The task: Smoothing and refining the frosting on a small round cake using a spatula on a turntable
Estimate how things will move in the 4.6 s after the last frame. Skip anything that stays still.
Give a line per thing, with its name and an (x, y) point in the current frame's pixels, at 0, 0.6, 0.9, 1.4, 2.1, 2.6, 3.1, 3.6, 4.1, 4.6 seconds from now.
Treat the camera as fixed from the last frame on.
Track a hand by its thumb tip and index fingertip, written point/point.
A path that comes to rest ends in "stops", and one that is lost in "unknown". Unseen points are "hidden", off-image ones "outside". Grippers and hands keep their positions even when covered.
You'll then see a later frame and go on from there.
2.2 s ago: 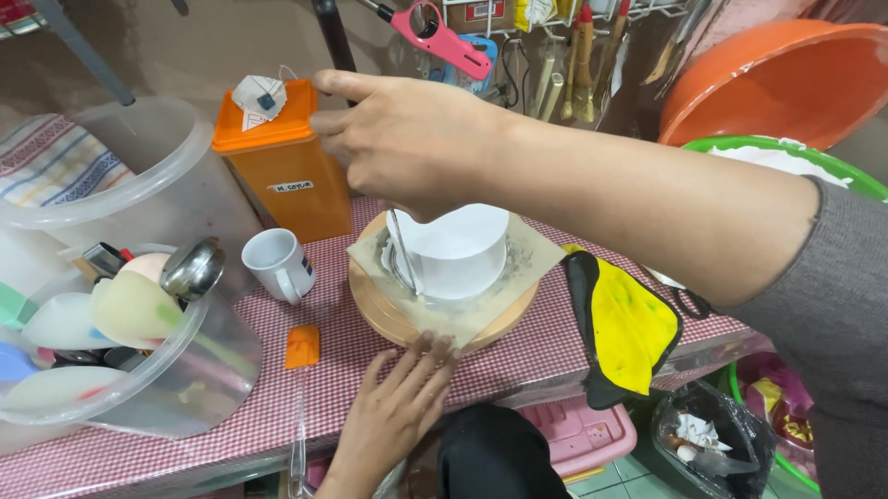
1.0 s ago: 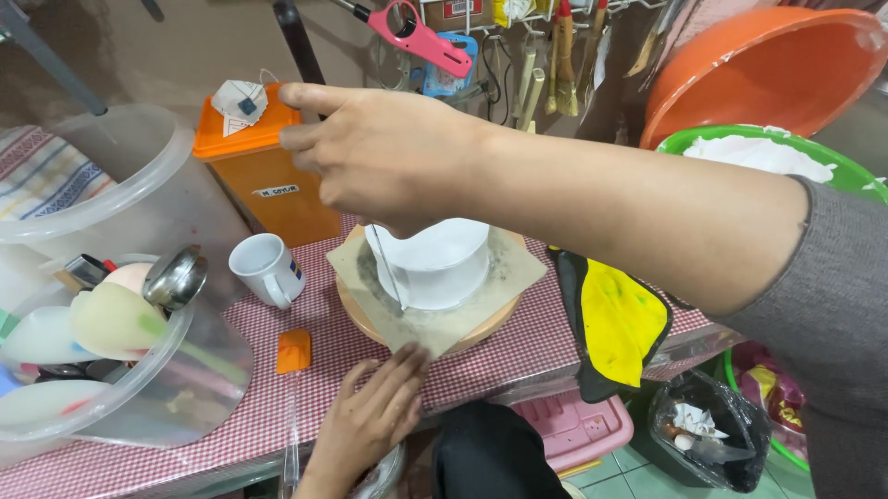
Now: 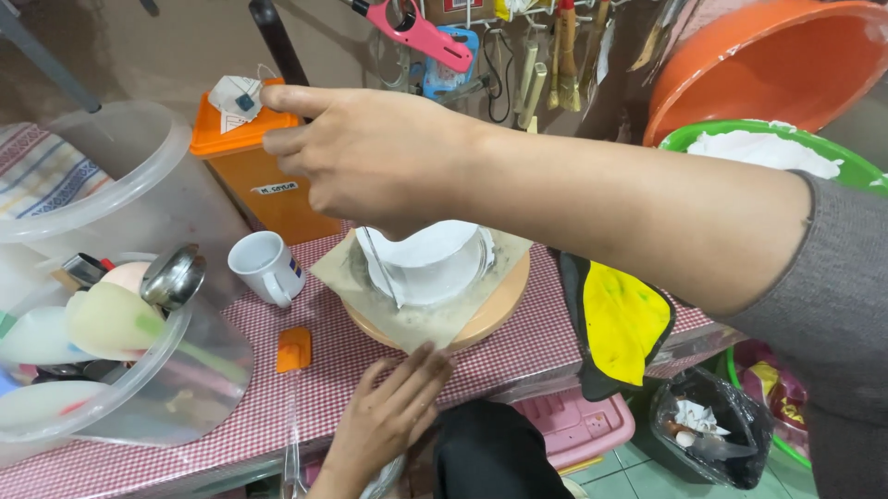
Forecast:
left hand: (433, 399)/(451, 363) (444, 386)/(454, 345) (451, 390)/(467, 343) (352, 351)/(362, 319) (424, 393)/(439, 355) (345, 347)/(352, 332) (439, 407)/(462, 366) (325, 354)/(335, 320) (424, 394)/(441, 354) (368, 364)/(375, 335)
right hand: (353, 197)/(361, 197) (356, 189)/(367, 191) (358, 187)/(367, 190) (370, 191)/(372, 187) (365, 201)/(373, 194) (361, 208)/(370, 204) (362, 207)/(370, 207) (363, 206)/(368, 206) (355, 205)/(365, 204) (360, 191)/(374, 191)

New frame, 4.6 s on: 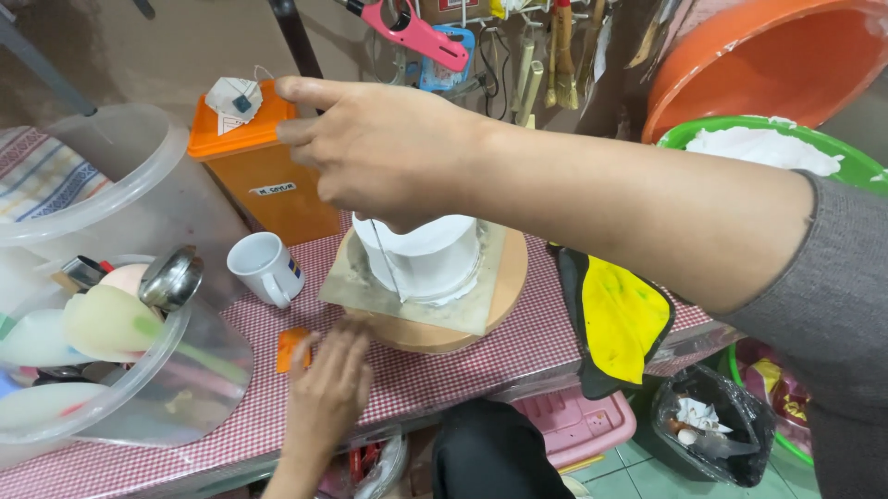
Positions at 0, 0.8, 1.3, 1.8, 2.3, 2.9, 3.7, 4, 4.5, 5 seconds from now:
left hand: (370, 363)/(376, 334) (378, 376)/(385, 341) (473, 385)/(497, 343) (364, 370)/(376, 349) (481, 402)/(505, 357) (339, 380)/(348, 345) (379, 378)/(390, 337) (426, 380)/(442, 337) (403, 371)/(409, 331) (469, 386)/(482, 342)

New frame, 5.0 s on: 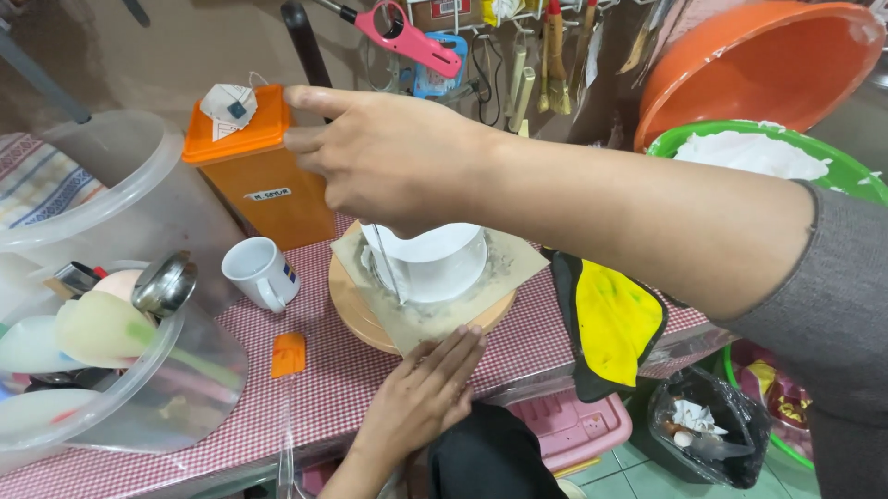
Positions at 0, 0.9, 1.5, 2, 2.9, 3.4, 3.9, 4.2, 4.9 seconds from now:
metal icing spatula with black handle: (354, 169) (346, 176) (342, 181) (343, 179) (812, 240) (843, 313) (851, 306) (569, 214) (457, 166)
white frosted cake on square board: (426, 254) (423, 260) (416, 261) (413, 259) (403, 232) (403, 232) (403, 232) (405, 235) (414, 231)
left hand: (466, 385)/(478, 341) (454, 387)/(473, 348) (355, 360)/(371, 351) (411, 400)/(429, 366) unknown
right hand: (366, 198)/(374, 200) (356, 212)/(366, 207) (351, 215)/(360, 210) (352, 212)/(364, 209) (863, 307)/(848, 262) outside (885, 408)/(887, 361) (623, 278)/(607, 243) (535, 179)/(487, 157)

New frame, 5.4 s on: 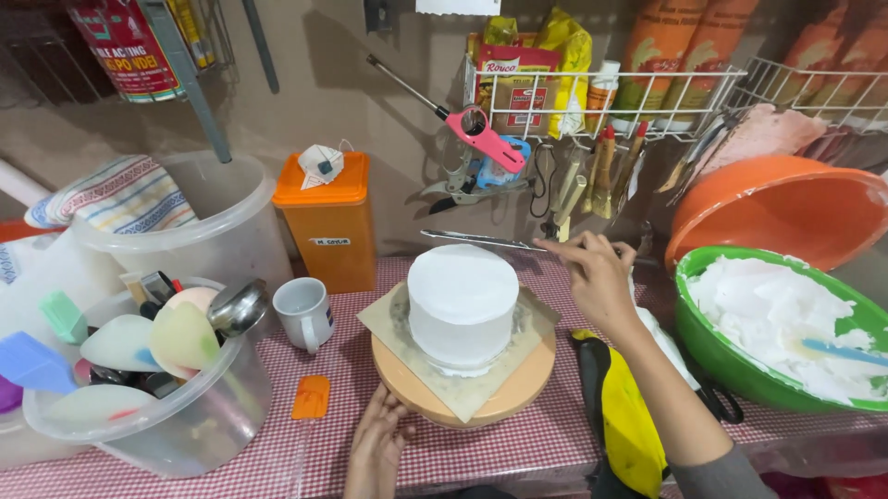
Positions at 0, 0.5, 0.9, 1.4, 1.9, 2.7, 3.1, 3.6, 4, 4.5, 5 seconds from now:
metal icing spatula with black handle: (506, 244) (517, 282) (507, 248) (514, 239) (525, 296) (515, 289) (499, 248) (502, 257) (496, 259) (500, 292) (506, 244)
left hand: (393, 412)/(385, 381) (422, 443)/(415, 397) (484, 467)/(491, 415) (452, 467)/(463, 433) (486, 461)/(510, 431) (415, 452)/(417, 411) (471, 473)/(491, 416) (491, 480)/(511, 431) (482, 477)/(509, 428) (420, 463)/(437, 416) (402, 452)/(414, 407)
right hand: (580, 261)/(537, 240) (593, 294)/(551, 277) (568, 257)/(524, 242) (574, 256)/(541, 237) (604, 297)/(559, 286) (592, 284)/(544, 275) (557, 254)/(521, 243) (569, 263)/(530, 253) (543, 263)/(513, 254) (571, 296)/(521, 284) (554, 258)/(526, 240)

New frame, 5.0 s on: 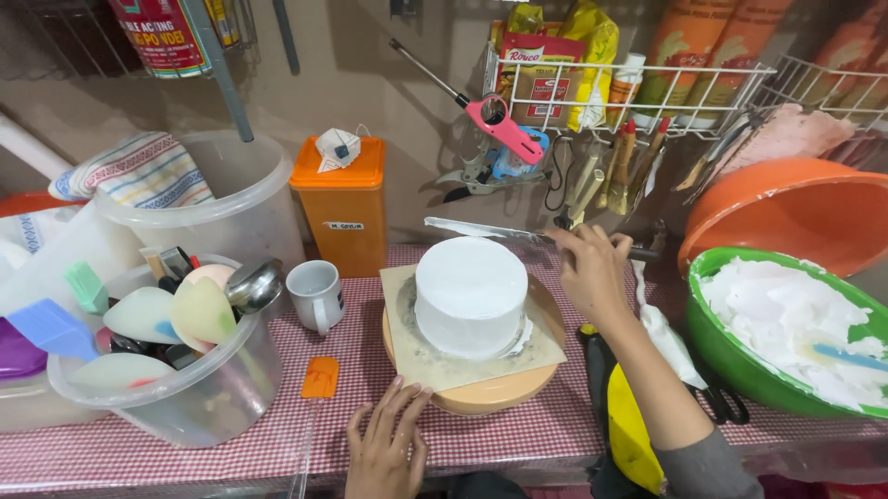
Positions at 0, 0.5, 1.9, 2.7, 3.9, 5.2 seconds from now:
metal icing spatula with black handle: (524, 237) (513, 270) (605, 317) (861, 481) (701, 331) (694, 359)
left hand: (414, 436)/(427, 393) (395, 415)/(400, 371) (395, 425)/(361, 375) (414, 430)/(403, 392) (413, 435)/(404, 399) (410, 430)/(403, 392)
right hand: (572, 253)/(544, 233) (570, 275)/(528, 264) (661, 352)/(646, 341) outside (635, 364)/(629, 383) (623, 383)/(631, 410)

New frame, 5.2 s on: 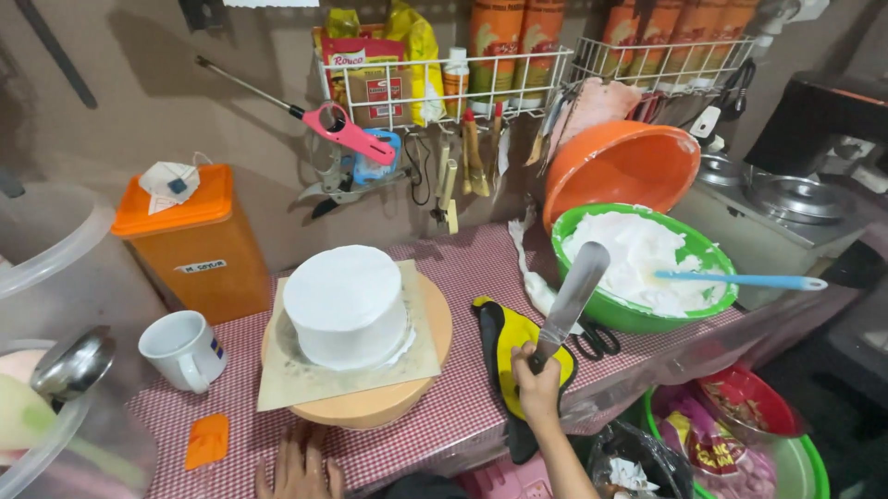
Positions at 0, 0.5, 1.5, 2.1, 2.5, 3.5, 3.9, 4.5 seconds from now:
metal icing spatula with black handle: (566, 310) (579, 313) (548, 314) (530, 314) (519, 311) (225, 216) (238, 236) (247, 241)
left hand: (330, 460)/(315, 423) (331, 460)/(316, 431) (333, 462)/(315, 430) (331, 464)/(314, 431) (330, 464)/(313, 434) (501, 437)/(474, 366) (482, 425)/(466, 375) (465, 446)/(462, 386)
right hand: (517, 348)/(527, 371) (521, 350)/(527, 372) (508, 354)/(515, 377) (501, 356)/(505, 373) (499, 353)/(506, 374) (246, 220)/(250, 230) (250, 243)/(259, 247) (244, 271)/(267, 240)

